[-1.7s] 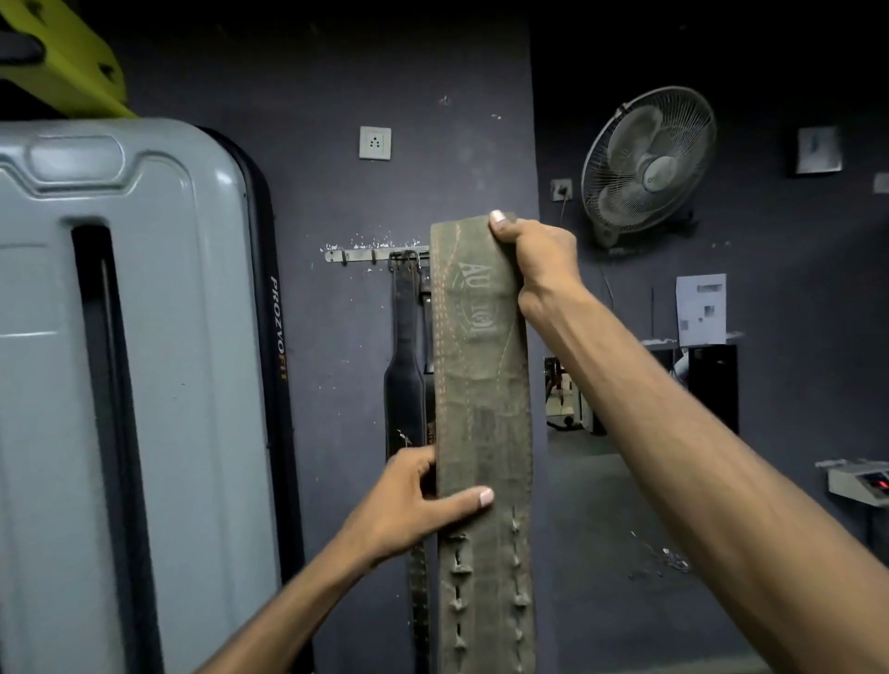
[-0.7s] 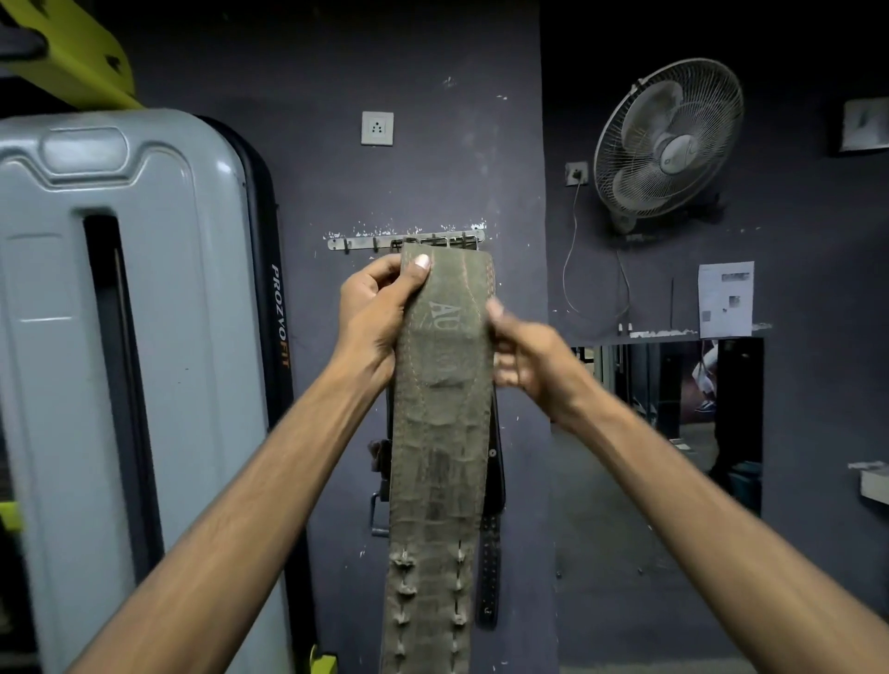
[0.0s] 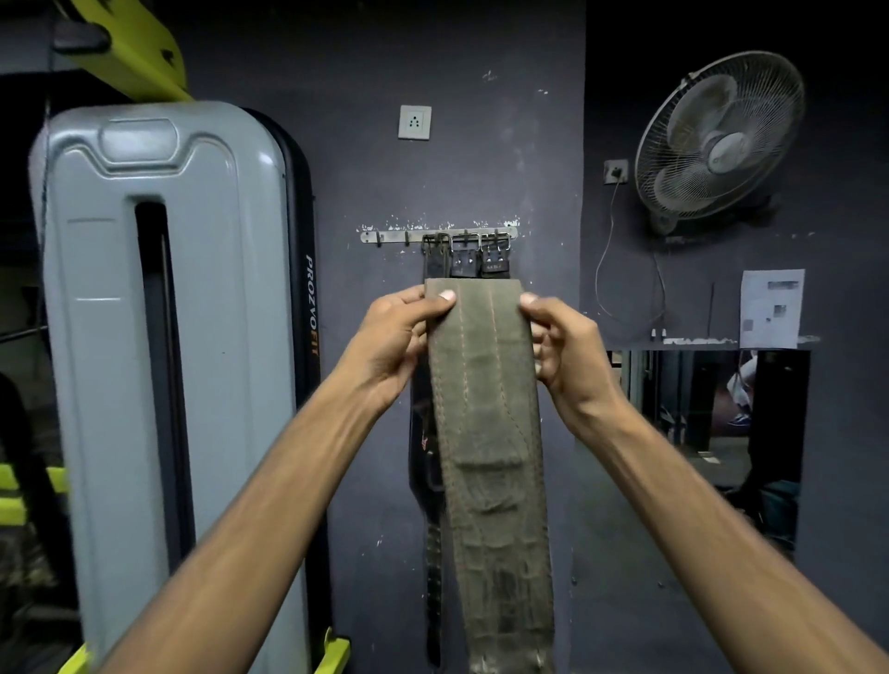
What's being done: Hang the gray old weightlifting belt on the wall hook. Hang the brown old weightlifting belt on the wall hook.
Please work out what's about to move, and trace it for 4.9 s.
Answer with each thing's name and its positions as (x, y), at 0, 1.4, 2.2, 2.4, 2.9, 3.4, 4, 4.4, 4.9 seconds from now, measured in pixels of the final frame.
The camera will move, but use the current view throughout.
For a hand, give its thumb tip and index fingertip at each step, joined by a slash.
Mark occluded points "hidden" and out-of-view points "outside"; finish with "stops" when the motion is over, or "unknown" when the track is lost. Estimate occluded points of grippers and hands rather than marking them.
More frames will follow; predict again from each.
gray-olive weightlifting belt: (489, 466) (482, 475) (435, 433) (427, 420) (414, 373) (407, 344) (414, 370) stops
left hand: (451, 303)/(462, 300) (470, 325)/(485, 334) (405, 329)/(408, 343) (398, 326)/(402, 331) (401, 287)/(392, 280) (401, 251)/(392, 246) (398, 305)/(384, 283) (379, 426)/(375, 406) outside
right hand: (511, 300)/(498, 317) (520, 343)/(503, 343) (446, 323)/(437, 332) (432, 313)/(426, 326) (421, 286)/(421, 289) (420, 250)/(433, 231) (418, 294)/(436, 270) (398, 408)/(403, 394) outside/(399, 667)

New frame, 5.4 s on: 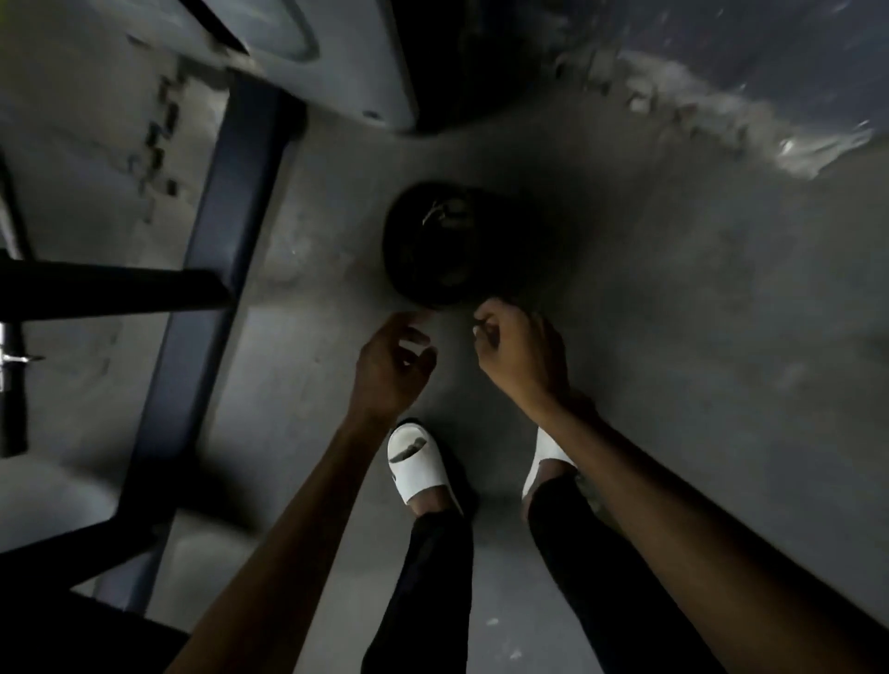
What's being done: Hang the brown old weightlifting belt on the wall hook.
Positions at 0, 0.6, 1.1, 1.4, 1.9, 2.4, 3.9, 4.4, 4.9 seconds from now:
brown leather weightlifting belt: (444, 243) (437, 257) (439, 315) (627, 408) hidden hidden hidden hidden hidden
left hand: (431, 351)/(425, 320) (422, 343)/(414, 323) (432, 293)/(409, 307) (552, 271)/(554, 291) unknown
right hand: (479, 329)/(476, 320) (436, 305)/(445, 310) (473, 281)/(470, 296) (709, 219)/(644, 249) unknown

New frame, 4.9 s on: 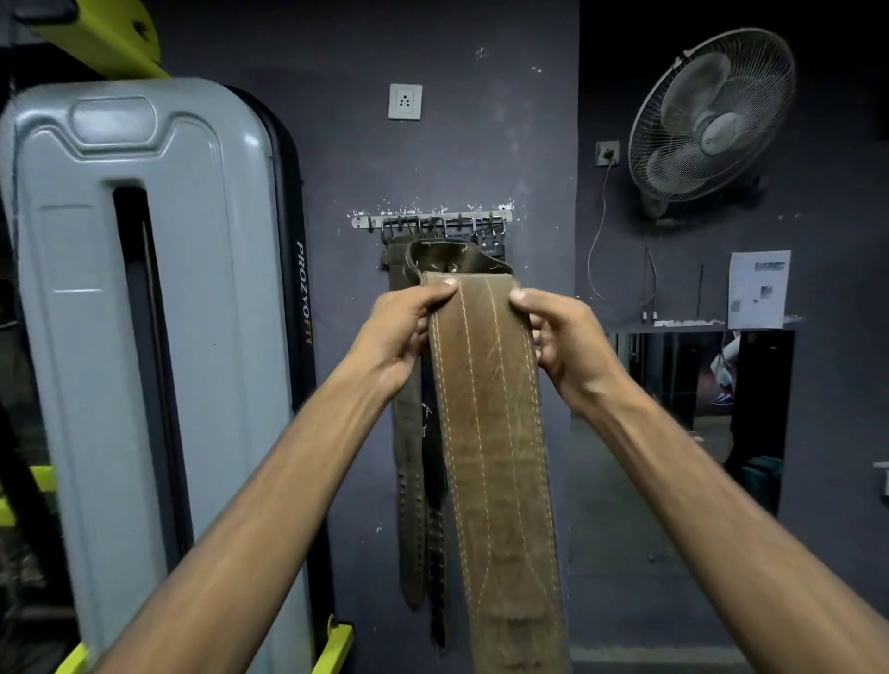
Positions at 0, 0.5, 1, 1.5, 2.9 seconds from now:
brown leather weightlifting belt: (496, 466) (495, 455) (489, 467) (422, 434) (380, 319)
left hand: (454, 289)/(461, 289) (439, 268)/(468, 311) (449, 309)/(456, 326) (391, 311)/(389, 316) (357, 231)/(351, 218)
right hand: (508, 298)/(498, 308) (509, 286)/(499, 296) (504, 317)/(488, 326) (429, 307)/(430, 314) (376, 229)/(386, 218)

